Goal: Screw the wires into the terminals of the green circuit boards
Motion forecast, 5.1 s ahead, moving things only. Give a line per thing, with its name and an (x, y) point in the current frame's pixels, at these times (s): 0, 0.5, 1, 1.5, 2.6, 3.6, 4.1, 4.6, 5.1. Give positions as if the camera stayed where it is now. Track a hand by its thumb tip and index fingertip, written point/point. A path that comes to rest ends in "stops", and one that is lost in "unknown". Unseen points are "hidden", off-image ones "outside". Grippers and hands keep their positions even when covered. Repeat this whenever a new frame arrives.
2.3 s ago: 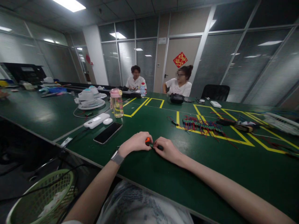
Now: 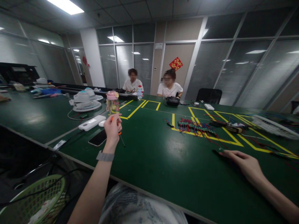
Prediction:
orange and black screwdriver: (120, 133) (120, 133) (120, 134) (119, 134) (120, 135) (119, 136) (120, 135) (120, 123) hidden
small green circuit board with wires: (221, 151) (219, 151) (218, 153) (218, 152) (226, 142) (219, 134) stops
left hand: (120, 116)/(120, 116) (120, 116)/(122, 117) (120, 117)/(121, 117) (120, 117)/(121, 117) (120, 117)/(121, 117) (120, 118)/(121, 118) (120, 118)/(121, 118) (125, 119)/(125, 114) (115, 132)/(117, 126)
right hand: (225, 151)/(223, 152) (223, 156)/(224, 154) (222, 157)/(222, 156) (221, 156)/(222, 156) (232, 148)/(229, 145) (221, 131)/(219, 137) unknown

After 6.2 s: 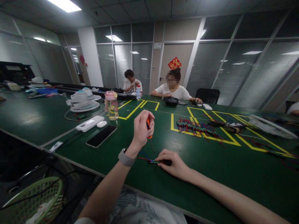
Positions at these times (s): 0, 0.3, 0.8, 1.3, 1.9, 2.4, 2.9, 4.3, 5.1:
orange and black screwdriver: (149, 129) (156, 142) (157, 139) (159, 137) (159, 135) (158, 137) (159, 137) (159, 137) (160, 132)
small green circuit board with wires: (153, 162) (155, 161) (154, 161) (155, 160) (154, 160) (155, 158) (154, 158) (154, 159) (153, 152)
left hand: (148, 111)/(153, 119) (157, 119)/(157, 129) (161, 123)/(160, 132) (166, 130)/(168, 129) (161, 127)/(167, 124) (164, 130)/(165, 127) (162, 129)/(167, 126) (162, 128)/(167, 125) (164, 124)/(169, 122)
right hand: (160, 164)/(155, 164) (159, 164)/(155, 163) (159, 164)/(155, 162) (157, 163)/(156, 162) (157, 161)/(155, 160) (158, 160)/(156, 160) (158, 160)/(155, 159) (157, 161)/(155, 160) (157, 153)/(155, 153)

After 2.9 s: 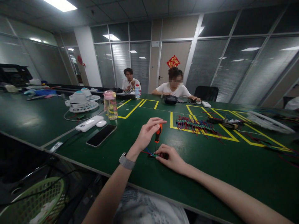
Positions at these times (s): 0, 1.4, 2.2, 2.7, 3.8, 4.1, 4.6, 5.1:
orange and black screwdriver: (158, 134) (157, 135) (159, 130) (153, 129) stops
small green circuit board with wires: (153, 156) (153, 156) (152, 149) stops
left hand: (161, 127)/(165, 123) (160, 126)/(165, 122) (162, 122)/(168, 119) (154, 122)/(159, 117) (157, 122)/(161, 117) (156, 121)/(160, 116) (158, 124)/(160, 117) (158, 123)/(161, 119)
right hand: (157, 158)/(154, 156) (157, 159)/(155, 158) (156, 151)/(155, 150) stops

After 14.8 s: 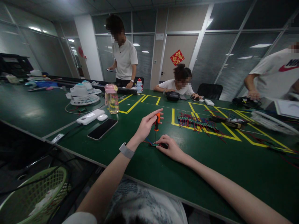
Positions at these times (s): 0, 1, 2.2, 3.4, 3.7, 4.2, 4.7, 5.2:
left hand: (158, 116)/(162, 110) (159, 117)/(163, 109) (158, 117)/(162, 110) (161, 120)/(163, 113) (159, 119)/(161, 109) (159, 123)/(161, 110) (154, 118)/(156, 112) (158, 120)/(157, 115)

